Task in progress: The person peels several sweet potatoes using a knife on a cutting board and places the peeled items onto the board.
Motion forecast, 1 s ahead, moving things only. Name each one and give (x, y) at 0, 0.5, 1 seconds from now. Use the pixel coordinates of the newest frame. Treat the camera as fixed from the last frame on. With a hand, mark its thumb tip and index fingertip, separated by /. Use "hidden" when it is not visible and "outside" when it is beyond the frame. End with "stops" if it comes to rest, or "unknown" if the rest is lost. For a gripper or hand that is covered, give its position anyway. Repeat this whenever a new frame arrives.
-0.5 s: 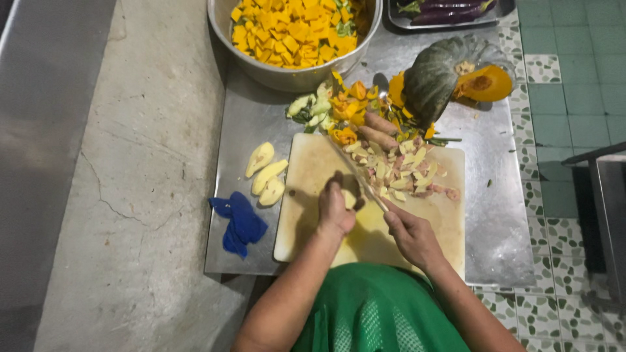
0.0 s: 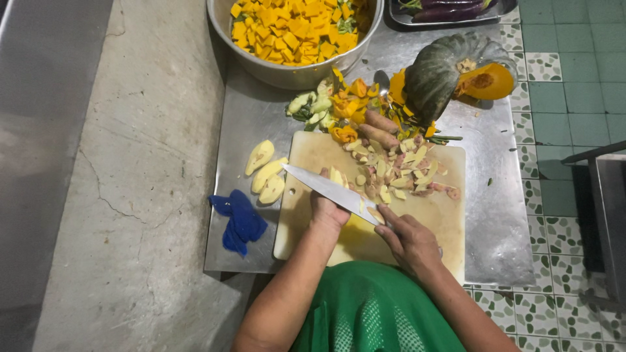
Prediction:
large kitchen knife: (337, 195) (350, 171) (331, 185)
partly peeled sweet potato: (336, 182) (364, 214) (352, 212)
left hand: (324, 169)/(335, 172) (356, 195)/(366, 192) (346, 196)/(352, 195)
right hand: (380, 229)/(381, 206) (384, 211)/(382, 196) (370, 220)/(370, 204)

